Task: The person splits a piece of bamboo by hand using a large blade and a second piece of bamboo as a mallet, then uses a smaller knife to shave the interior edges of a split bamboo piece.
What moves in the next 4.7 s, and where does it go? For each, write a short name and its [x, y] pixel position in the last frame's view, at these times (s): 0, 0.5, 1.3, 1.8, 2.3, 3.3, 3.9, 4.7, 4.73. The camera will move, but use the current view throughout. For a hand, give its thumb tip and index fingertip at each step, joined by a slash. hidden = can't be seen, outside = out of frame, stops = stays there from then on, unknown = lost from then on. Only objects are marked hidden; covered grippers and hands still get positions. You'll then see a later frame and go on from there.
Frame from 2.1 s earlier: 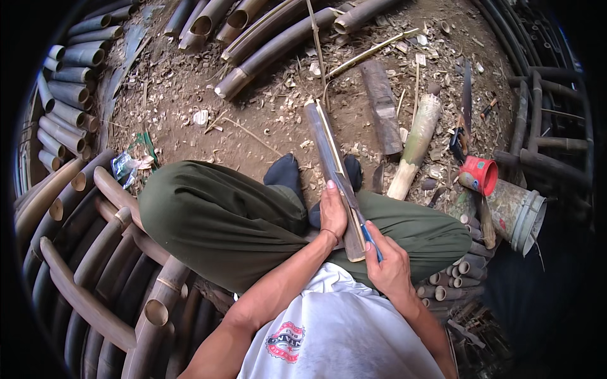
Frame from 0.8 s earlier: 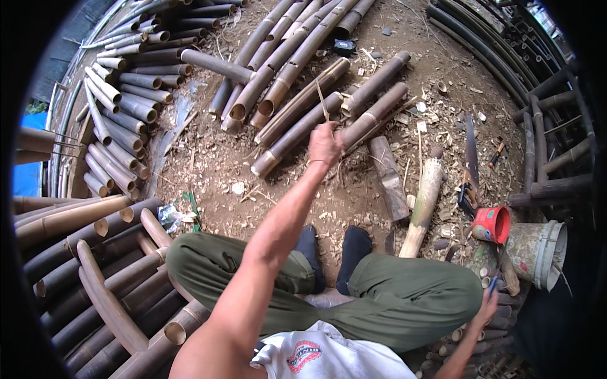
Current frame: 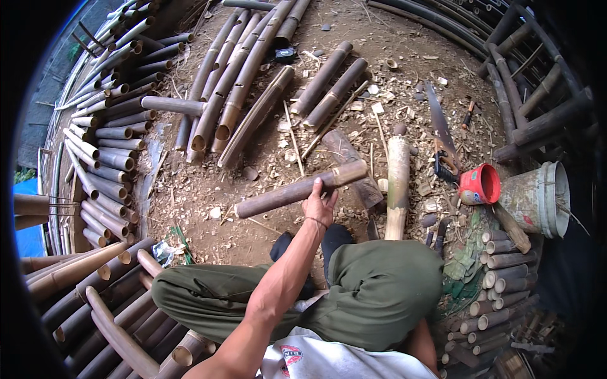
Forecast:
small blue-handled knife: [452, 252] [432, 254] stops
dark bamboo tube with a pale end: [302, 189] [339, 188] [328, 185] [324, 186] [324, 186] [333, 191] [333, 190] [327, 197] [328, 196]
large machete: hidden hidden [416, 308] [405, 204] [309, 139] [296, 149] [341, 160] [336, 161] [335, 158]
left hand: [318, 179]/[318, 181] [321, 209]/[314, 188] [314, 206]/[306, 186] [398, 247]/[386, 233] [307, 175]/[296, 173] [309, 183]/[296, 181] [336, 196]/[322, 179] [332, 197]/[320, 177] [331, 196]/[322, 177]
right hand: [418, 281]/[421, 272] [408, 276]/[419, 270] [387, 290]/[395, 288] [378, 241]/[385, 229] [391, 222]/[413, 209] [316, 199]/[327, 202] [394, 219]/[416, 204] stops

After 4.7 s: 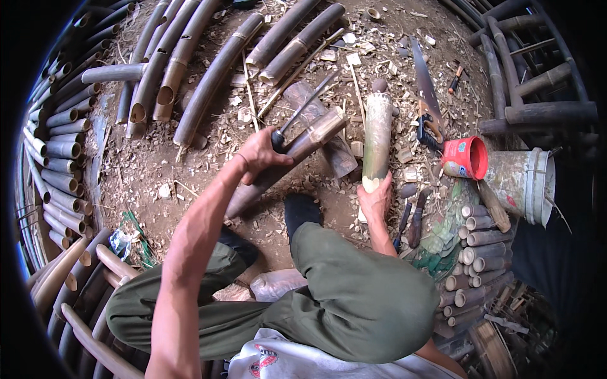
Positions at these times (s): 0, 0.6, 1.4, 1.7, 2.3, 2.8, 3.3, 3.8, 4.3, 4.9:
dark bamboo tube with a pale end: [287, 161] [277, 161] [279, 160] [269, 166] stops
large machete: [296, 116] [316, 129] [300, 113] [252, 145] [252, 173] [247, 171] [254, 170] [262, 163] [268, 160] [254, 163]
thick green bamboo mallet: [377, 151] [381, 149] [383, 152] [418, 165] [408, 173] [334, 173] [390, 150] [445, 157] [392, 163] [341, 159]
left hand: [291, 162]/[279, 139] [290, 156]/[283, 142] [289, 149]/[276, 135] [234, 166]/[215, 180] [233, 189]/[213, 205] [234, 183]/[212, 203] [236, 183]/[212, 203] [240, 177]/[213, 200] [252, 165]/[218, 190] [256, 159]/[222, 181]
right hand: [362, 186]/[391, 171] [369, 186]/[395, 171] [371, 181]/[395, 167] [399, 204]/[410, 183] [388, 231]/[388, 197] [347, 213]/[368, 170] [374, 197]/[398, 161] [367, 189]/[386, 154] [361, 197]/[383, 167] [350, 194]/[377, 151]

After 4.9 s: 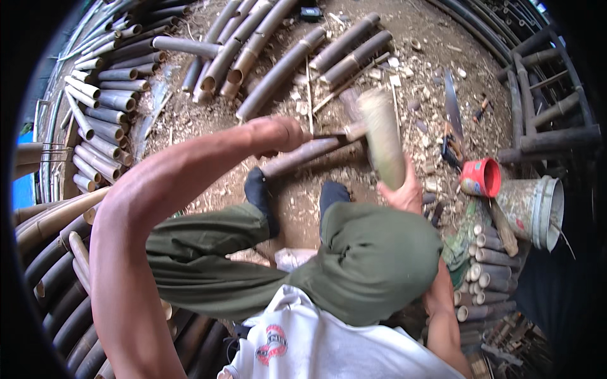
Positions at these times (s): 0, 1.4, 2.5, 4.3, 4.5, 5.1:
dark bamboo tube with a pale end: [313, 151] [322, 146] [329, 145] [342, 138] stops
large machete: [318, 136] [308, 150] [322, 131] [331, 139] [330, 136] [349, 129]
thick green bamboo mallet: [385, 147] [401, 176] [413, 187] [449, 158] [431, 148] [444, 161]
left hand: [321, 133]/[287, 146] [282, 167]/[276, 161] [306, 166]/[294, 151] [318, 146]/[298, 151] [321, 144]/[298, 148] [333, 135]/[312, 135]
right hand: [386, 182]/[412, 151] [385, 208]/[412, 183] [393, 219]/[421, 200] [420, 173]/[452, 155] [416, 172]/[445, 149] [411, 180]/[443, 163]

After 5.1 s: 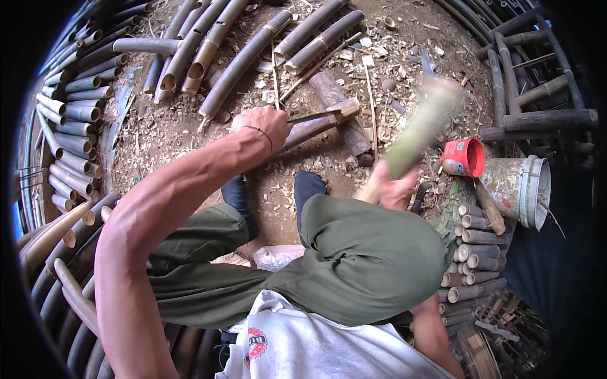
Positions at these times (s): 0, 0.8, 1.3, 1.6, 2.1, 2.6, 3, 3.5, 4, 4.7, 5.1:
dark bamboo tube with a pale end: [302, 132] [320, 111] [308, 62] [301, 75] [303, 86] [296, 49] [304, 125] [302, 137] stops
large machete: [303, 118] [310, 84] [283, 99] [281, 98] [274, 111] [261, 136] [272, 129] [259, 158] [266, 140] [250, 150] [260, 157]
thick green bamboo mallet: [410, 142] [447, 119] outside [335, 8] [308, 37] [282, 73] [373, 90] [323, 129] stops
left hand: [287, 128]/[265, 130] [286, 92]/[251, 106] [278, 135]/[258, 141] [278, 129]/[258, 134] [266, 137]/[252, 147] [260, 151]/[246, 155] [253, 139]/[229, 140] [248, 179]/[232, 162] [253, 157]/[235, 157] [235, 169]/[222, 164] [244, 180]/[234, 174]
right hand: [376, 165]/[409, 144] [421, 147]/[444, 116] [417, 12]/outside [350, 58]/outside [334, 58]/outside [310, 114]/[315, 59] [353, 122]/[381, 85] [317, 155]/[336, 129] [318, 155]/[335, 126] [317, 154]/[337, 128] [312, 153]/[331, 126]

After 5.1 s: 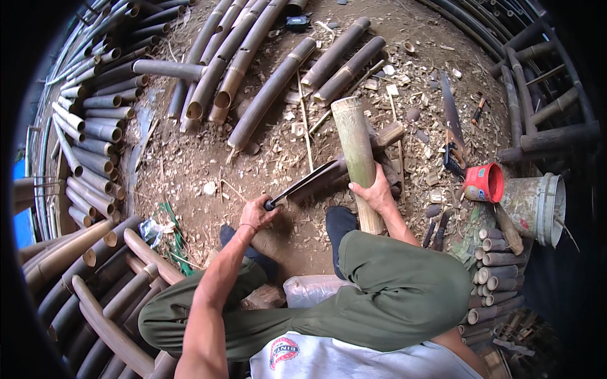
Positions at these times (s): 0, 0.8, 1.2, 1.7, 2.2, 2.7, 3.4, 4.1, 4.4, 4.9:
dark bamboo tube with a pale end: [341, 168] [340, 164] [351, 177] [351, 177] [351, 177] [351, 177] [369, 158] [341, 101] [345, 101] [330, 104]
large machete: [297, 186] [324, 161] [323, 159] [318, 175] [325, 176] [318, 177] [343, 137] [317, 149] [320, 156] [312, 169]
thick green bamboo mallet: [358, 159] [440, 207] [440, 210] [426, 213] [402, 183] [386, 177] [491, 156] [353, 105] [466, 22] [432, 34]
left hand: [281, 208]/[270, 201] [309, 189]/[294, 174] [312, 178]/[286, 179] [305, 189]/[281, 194] [311, 190]/[288, 195] [304, 187]/[281, 195] [330, 155]/[289, 162] [315, 179]/[299, 193] [320, 189]/[302, 200] [311, 198]/[296, 210]
right hand: [351, 185]/[369, 158] [423, 246]/[435, 227] [399, 252]/[415, 221] [400, 256]/[421, 229] [390, 223]/[417, 192] [390, 211]/[411, 179] [469, 187]/[489, 143] [385, 140]/[372, 78] [414, 33]/[454, 12] [385, 64]/[449, 23]

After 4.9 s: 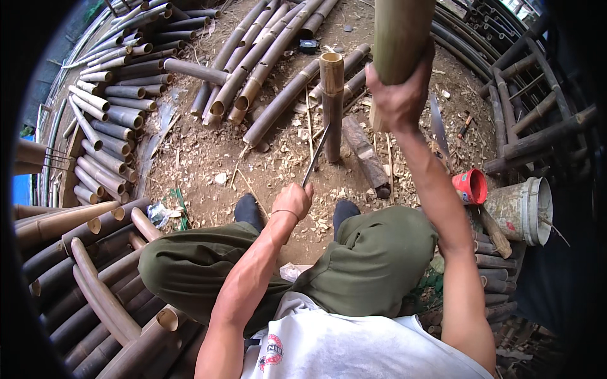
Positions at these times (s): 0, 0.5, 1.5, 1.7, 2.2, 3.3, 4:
dark bamboo tube with a pale end: [332, 109] [332, 104] [295, 103] [297, 105] [300, 106] [340, 164] [339, 167]
large machete: [314, 161] [322, 166] [335, 173] [331, 166] [328, 169] [369, 193] [370, 167]
thick green bamboo mallet: [398, 47] [397, 134] [404, 183] stops
left hand: [312, 185]/[298, 198] [326, 186]/[309, 196] [309, 95]/[292, 94] [309, 102]/[300, 99] [312, 95]/[293, 88] [302, 191]/[299, 173] [303, 194]/[300, 172]
right hand: [370, 71]/[412, 39] [383, 164]/[417, 141] [336, 185]/[344, 187] [336, 188]/[341, 191] [330, 194]/[336, 197] [381, 219]/[380, 209] [401, 175]/[387, 165]

